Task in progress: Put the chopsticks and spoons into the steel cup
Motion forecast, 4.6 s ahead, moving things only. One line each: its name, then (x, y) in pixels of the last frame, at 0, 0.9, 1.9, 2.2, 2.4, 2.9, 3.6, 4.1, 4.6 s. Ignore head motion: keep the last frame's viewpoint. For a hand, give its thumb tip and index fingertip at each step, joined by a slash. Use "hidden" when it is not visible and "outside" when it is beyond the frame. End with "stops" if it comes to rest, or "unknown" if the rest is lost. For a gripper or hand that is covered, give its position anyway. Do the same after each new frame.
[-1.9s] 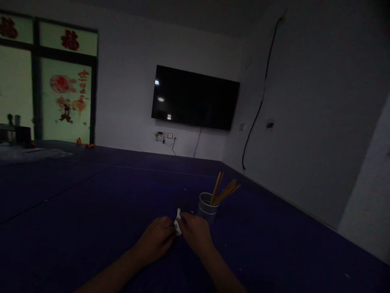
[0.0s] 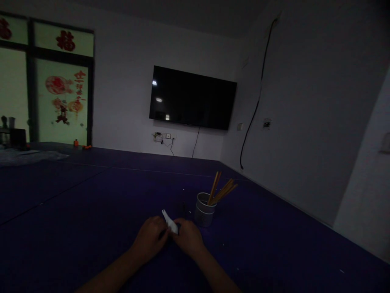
white ceramic spoon: (171, 223) (168, 224) (163, 222) (164, 219) (169, 218) (184, 213) (206, 198) (208, 201) hidden
left hand: (168, 229)/(169, 234) (157, 218)/(162, 209) (160, 207)/(159, 215) unknown
right hand: (171, 232)/(172, 225) (173, 239)/(170, 223) (172, 238)/(168, 224) (170, 229)/(167, 219) (174, 225)/(169, 215) (183, 221)/(178, 213) (210, 199)/(205, 194) (208, 202)/(202, 197) (208, 202)/(203, 201)

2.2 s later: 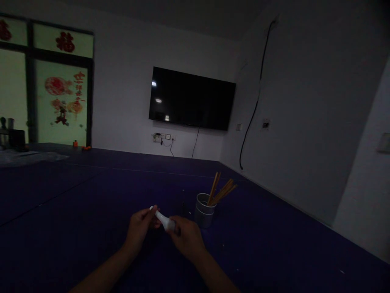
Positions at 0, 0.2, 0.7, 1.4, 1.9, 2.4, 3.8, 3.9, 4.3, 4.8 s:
white ceramic spoon: (164, 221) (168, 219) (183, 214) (205, 199) (207, 202) hidden hidden hidden hidden hidden
bunch of wooden chopsticks: (218, 192) (218, 192) (218, 192) (218, 192) (218, 192) (218, 192) (217, 192) (218, 192) (211, 191) (205, 190)
right hand: (170, 231)/(166, 220) (174, 226)/(169, 216) (183, 222)/(178, 214) (209, 200)/(204, 195) (208, 203)/(202, 198) (207, 203)/(203, 202) (203, 204)/(196, 200) (203, 205)/(197, 200) (208, 201)/(204, 197) (209, 202)/(204, 195)

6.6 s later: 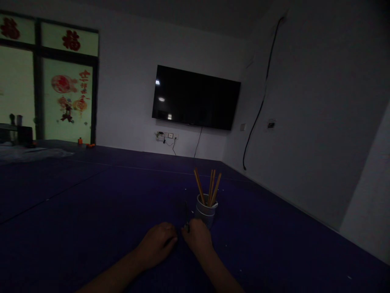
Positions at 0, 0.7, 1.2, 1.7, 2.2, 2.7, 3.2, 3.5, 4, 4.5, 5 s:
metal spoon: (186, 219) (163, 210) (164, 221) (171, 226) (202, 217) (209, 203) (209, 203) hidden hidden hidden hidden
left hand: (174, 239)/(177, 243) (172, 223)/(174, 215) (169, 222)/(174, 221) (168, 226)/(171, 228) (170, 224)/(173, 216) (171, 227)/(175, 224) (172, 229)/(176, 227) (172, 229)/(176, 230) (174, 230)/(177, 221) (173, 237)/(183, 227) (174, 237)/(182, 228)
right hand: (187, 229)/(188, 231) (174, 233)/(173, 230) (172, 227)/(167, 220) (169, 227)/(165, 222) (199, 217)/(190, 215) (210, 199)/(207, 201) (205, 201)/(206, 206) (204, 201)/(205, 207) (194, 209)/(194, 201) (166, 231)/(169, 242) (166, 231)/(167, 240)

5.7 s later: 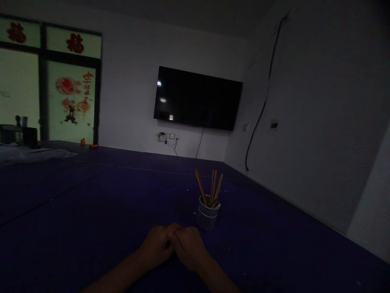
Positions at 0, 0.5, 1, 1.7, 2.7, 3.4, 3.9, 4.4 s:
left hand: (178, 241)/(183, 235) (178, 245)/(184, 235) (178, 248)/(185, 236) (178, 247)/(183, 237) (177, 248)/(181, 239) (178, 248)/(181, 238) (173, 228)/(174, 221) (174, 229)/(174, 222)
right hand: (168, 234)/(171, 244) (167, 235)/(170, 244) (167, 236)/(170, 244) (167, 234)/(170, 244) (167, 236)/(170, 246) (168, 235)/(172, 244) (198, 209)/(203, 201) (201, 210)/(203, 209)

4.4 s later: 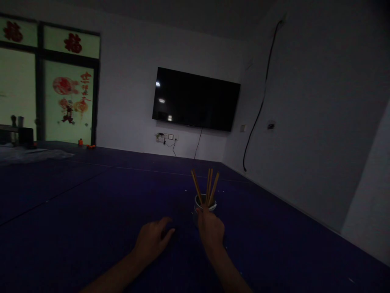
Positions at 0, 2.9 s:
steel cup: (205, 208) (127, 196)
bunch of wooden chopsticks: (207, 190) (133, 171)
left hand: (172, 229)/(172, 222) (142, 177)/(136, 170)
right hand: (200, 210)/(201, 209) (165, 235)/(161, 239)

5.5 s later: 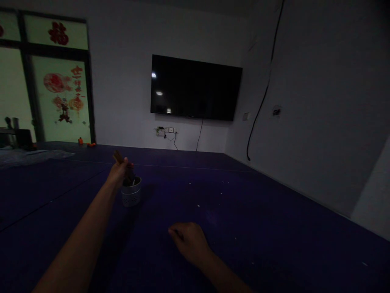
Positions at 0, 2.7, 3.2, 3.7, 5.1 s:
white ceramic spoon: (133, 182) (133, 182) (133, 182) (129, 175) hidden

